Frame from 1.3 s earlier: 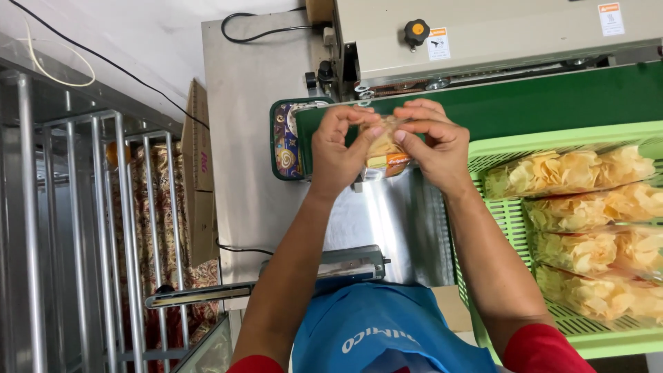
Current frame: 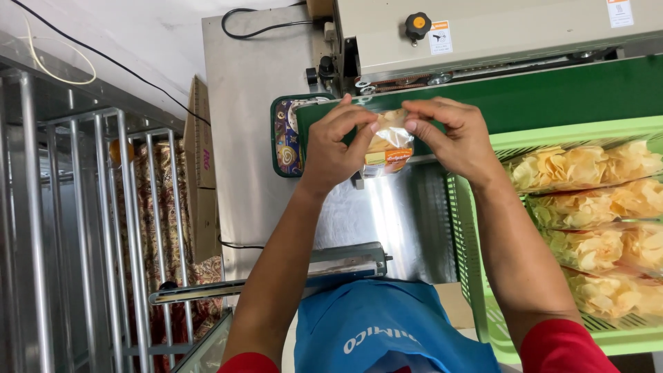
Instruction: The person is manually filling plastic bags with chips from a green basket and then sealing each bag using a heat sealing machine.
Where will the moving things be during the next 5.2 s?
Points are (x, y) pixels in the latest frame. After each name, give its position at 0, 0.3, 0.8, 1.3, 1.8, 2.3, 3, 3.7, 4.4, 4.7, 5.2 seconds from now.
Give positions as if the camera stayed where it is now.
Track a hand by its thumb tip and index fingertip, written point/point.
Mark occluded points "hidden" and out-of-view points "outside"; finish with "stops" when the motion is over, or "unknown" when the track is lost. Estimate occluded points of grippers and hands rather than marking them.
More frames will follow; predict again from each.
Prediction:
small chip bag with orange label: (387, 143) (388, 146) (387, 159) (355, 245) (312, 235) (310, 223) (303, 234) stops
blue-grey heat sealer lever arm: (212, 292) (212, 292) (212, 292) (212, 292) (212, 292) (212, 292) (212, 292) (212, 292) (212, 292) (212, 292) (188, 299)
left hand: (379, 125)/(378, 119) (379, 128)/(377, 122) (377, 145)/(379, 135) (340, 212)/(343, 208) (304, 248)/(307, 249) (289, 222)/(296, 220) (300, 264)/(300, 267) (300, 285)/(302, 282) (318, 296)/(311, 278) (315, 293)/(313, 277) (311, 301)/(314, 294)
right hand: (405, 123)/(403, 114) (409, 125)/(409, 121) (404, 143)/(405, 134) (364, 213)/(364, 212) (327, 246)/(326, 247) (324, 215)/(318, 215) (325, 264)/(320, 267) (320, 278)/(319, 276) (322, 284)/(320, 278) (302, 281)/(300, 278) (230, 303)/(217, 289)

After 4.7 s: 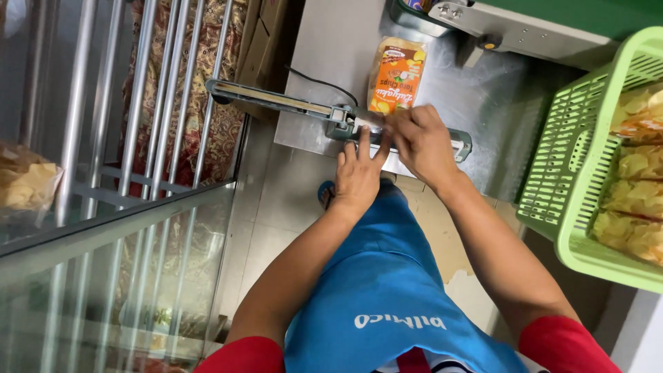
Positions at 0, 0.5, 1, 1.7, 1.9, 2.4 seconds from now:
blue-grey heat sealer lever arm: (275, 99) (263, 92) (408, 132) stops
left hand: (375, 160)/(387, 137) (374, 163)/(379, 157) (372, 164)/(390, 138) stops
right hand: (387, 128)/(384, 125) (304, 118)/(298, 95) (458, 113)/(461, 129) (451, 113)/(464, 135) (453, 114)/(464, 136) (456, 116)/(465, 135)

